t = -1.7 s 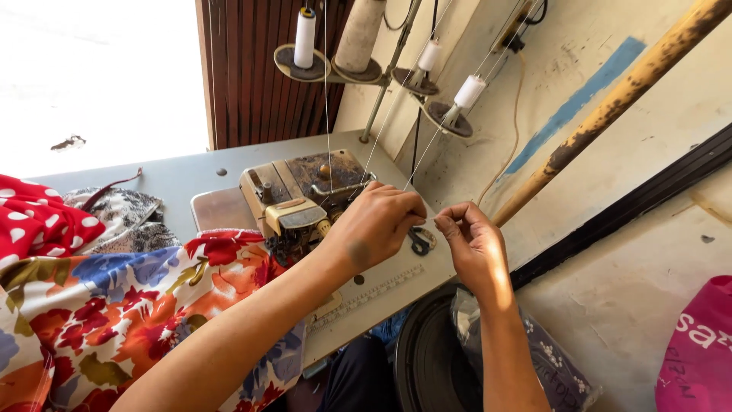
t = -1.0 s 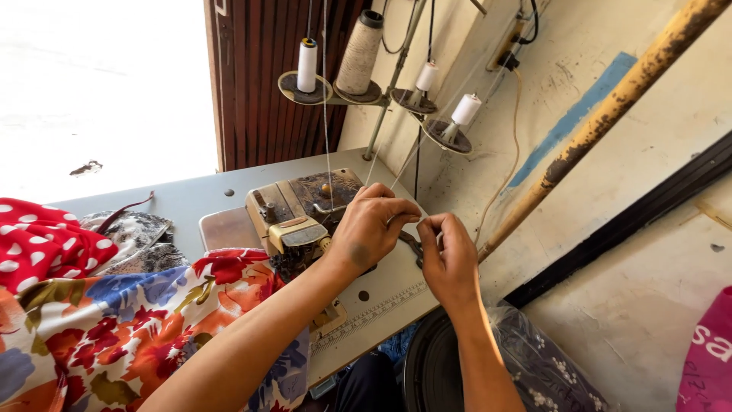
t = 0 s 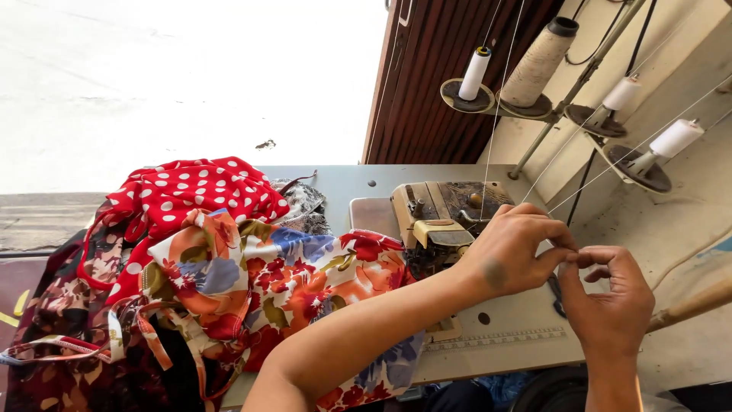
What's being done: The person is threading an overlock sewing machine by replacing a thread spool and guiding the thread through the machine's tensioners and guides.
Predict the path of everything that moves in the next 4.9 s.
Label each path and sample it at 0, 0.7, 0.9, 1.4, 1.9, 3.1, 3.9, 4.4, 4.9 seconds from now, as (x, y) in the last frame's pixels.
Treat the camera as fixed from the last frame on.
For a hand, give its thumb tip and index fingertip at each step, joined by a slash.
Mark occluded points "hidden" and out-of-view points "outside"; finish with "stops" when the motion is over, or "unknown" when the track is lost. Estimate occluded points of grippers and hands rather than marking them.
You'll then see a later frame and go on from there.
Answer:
dark metal scissors: (557, 293) (557, 293) (557, 293) (557, 293) (557, 293) (557, 293) (557, 293) (557, 293) (566, 278)
white sewing thread: (572, 252) (556, 251) (566, 254) (570, 262) (568, 268) (573, 252) (580, 254) (567, 217) (562, 235)
left hand: (572, 254)/(571, 252) (549, 254)/(539, 256) (559, 255)/(555, 256) (558, 260)/(558, 260) (559, 253)/(554, 257) (565, 237)/(564, 250) (575, 240)/(563, 243) (566, 242)/(558, 242) (565, 247)/(555, 249)
right hand: (571, 264)/(578, 258) (569, 250)/(564, 247) (568, 256)/(563, 263) (570, 261)/(578, 266) (590, 282)/(591, 290) (583, 270)/(585, 278) (603, 277)/(602, 281) (549, 276)/(561, 266) (537, 284)/(555, 268)

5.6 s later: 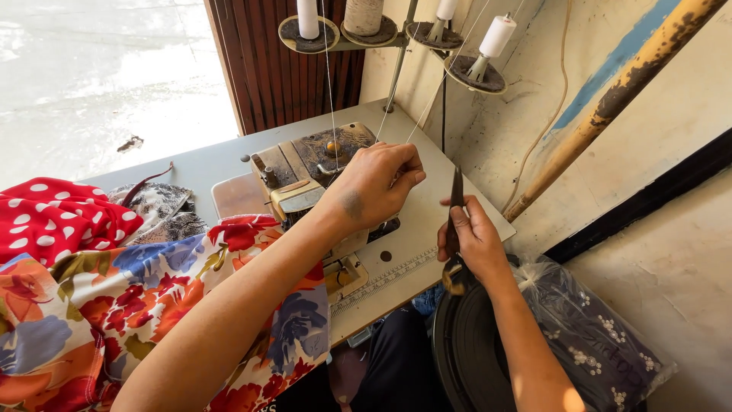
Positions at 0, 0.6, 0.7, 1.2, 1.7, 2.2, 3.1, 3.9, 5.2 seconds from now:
dark metal scissors: (454, 229) (442, 234) (440, 238) (443, 237) (456, 224) (466, 224) (426, 247) (445, 231) (439, 223)
white, orange and blue floral garment: (137, 309) (137, 309) (137, 309) (137, 309) (137, 309) (137, 309) (137, 309) (137, 309) (153, 313)
white sewing thread: (416, 162) (421, 170) (423, 172) (420, 170) (417, 174) (437, 201) (426, 180) (417, 181) (400, 143)
left hand: (420, 174)/(413, 180) (423, 180)/(416, 184) (424, 180)/(416, 185) (422, 178)/(417, 184) (418, 181)/(417, 181) (436, 201)/(430, 206) (427, 182)/(430, 183) (421, 196)/(426, 189) (294, 272)/(280, 241)
right hand: (456, 207)/(440, 206) (419, 217)/(420, 227) (419, 216)/(418, 227) (427, 221)/(427, 232) (437, 201)/(433, 201) (445, 209)/(440, 207) (427, 223)/(416, 224) (445, 211)/(435, 225) (320, 300)/(316, 285)

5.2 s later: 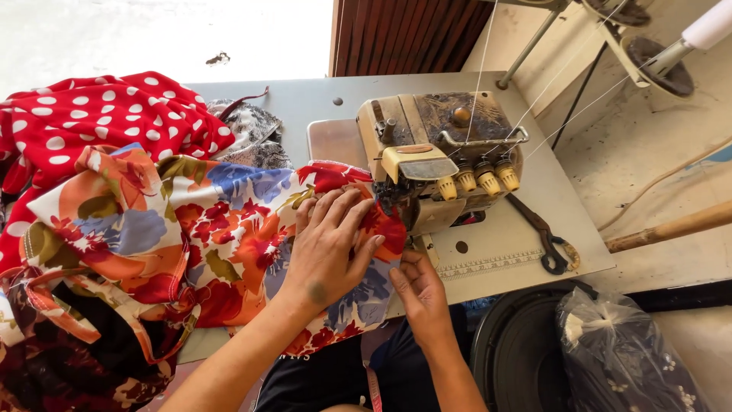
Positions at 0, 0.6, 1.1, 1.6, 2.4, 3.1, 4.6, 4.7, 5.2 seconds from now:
white, orange and blue floral garment: (234, 235) (236, 225) (238, 229) (235, 224) (238, 226) (228, 227) (232, 217) stops
left hand: (380, 237)/(372, 200) (382, 236)/(373, 187) (379, 238)/(371, 188) (380, 233)/(369, 184) (376, 231)/(365, 186) (378, 230)/(369, 183) (388, 237)/(373, 193) (388, 237)/(372, 190) (390, 240)/(371, 197)
right hand: (393, 272)/(390, 254) (388, 293)/(382, 297) (398, 289)/(395, 300) (396, 293)/(396, 305) (390, 280)/(389, 292) (384, 280)/(383, 271) (389, 282)/(392, 282) (389, 280)/(392, 278) (391, 276)/(394, 264)

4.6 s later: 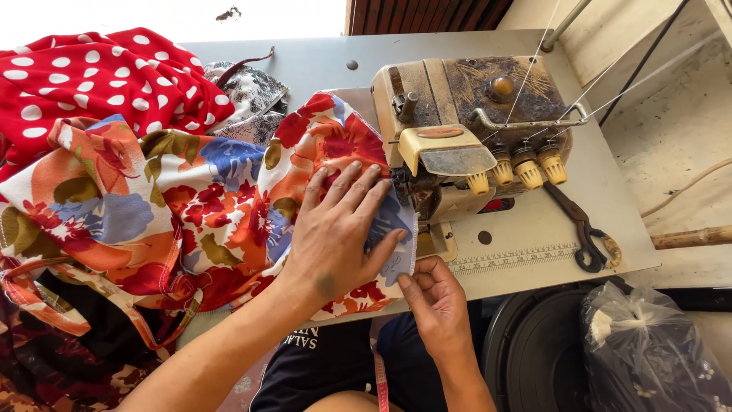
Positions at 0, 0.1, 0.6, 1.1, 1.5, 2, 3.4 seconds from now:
dark metal scissors: (580, 222) (580, 222) (580, 222) (580, 222) (571, 203) (598, 242) (567, 262)
white, orange and blue floral garment: (217, 212) (217, 211) (216, 210) (222, 209) (193, 214) (175, 219) (146, 245)
left hand: (404, 231)/(388, 179) (403, 231)/(387, 176) (406, 236)/(386, 183) (386, 196)/(363, 142) (348, 207)/(316, 155) (339, 218)/(329, 214) (147, 241)/(121, 231)
right hand: (402, 278)/(405, 277) (403, 275)/(406, 273) (405, 271)/(408, 257) (366, 274)/(375, 259) (560, 197)/(591, 180) (597, 236)/(593, 238) (566, 258)/(571, 262)

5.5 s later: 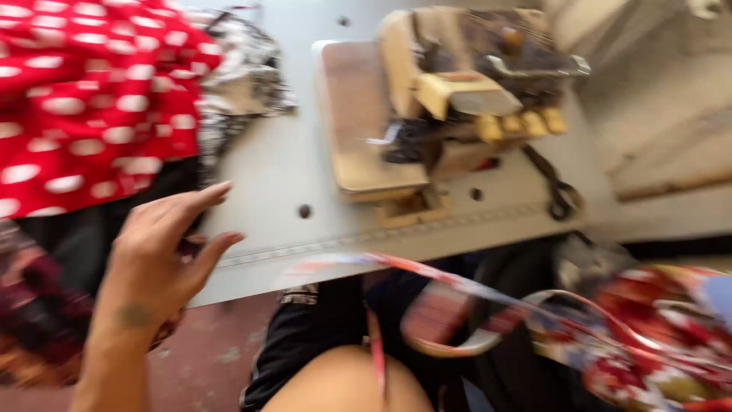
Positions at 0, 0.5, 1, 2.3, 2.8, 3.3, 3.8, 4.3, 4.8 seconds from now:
red polka dot garment: (97, 97) (68, 73) (100, 130) (92, 232) (46, 308) (79, 107) (157, 264) (219, 261) (228, 209)
left hand: (230, 232)/(220, 187) (150, 113)/(123, 94) (147, 76)/(162, 91) (248, 176)/(246, 175) outside unknown

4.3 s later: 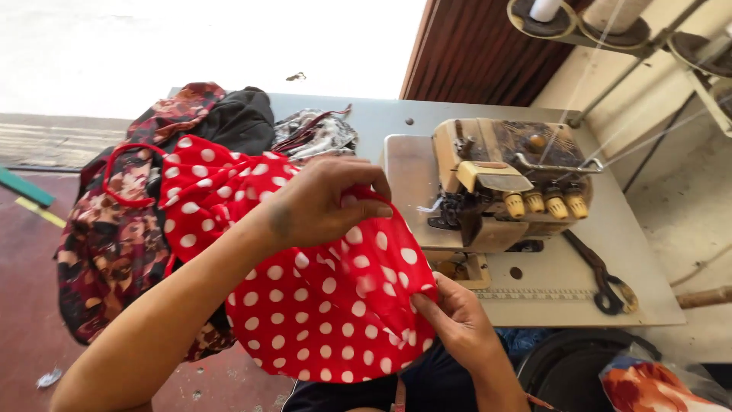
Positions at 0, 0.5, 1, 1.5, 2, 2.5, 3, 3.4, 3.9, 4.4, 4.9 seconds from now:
red polka dot garment: (303, 263) (305, 241) (298, 241) (306, 233) (305, 238) (306, 236) (306, 233) (299, 230) (303, 230) stops
left hand: (391, 210)/(390, 209) (414, 200)/(426, 193) (438, 244)/(436, 202) (444, 228)/(438, 186) (447, 237)/(439, 199) (446, 246)/(440, 198) (446, 235)/(436, 187) (436, 210)/(422, 164) (445, 240)/(436, 189) (439, 216)/(429, 172) (444, 219)/(433, 187)
right hand: (418, 297)/(404, 281) (430, 287)/(424, 277) (442, 296)/(434, 289) (457, 273)/(451, 273) (449, 294)/(439, 282) (447, 305)/(436, 295) (450, 299)/(439, 288) (443, 289)/(438, 286) (444, 308)/(438, 302) (444, 289)/(440, 285) (432, 292)/(428, 280)

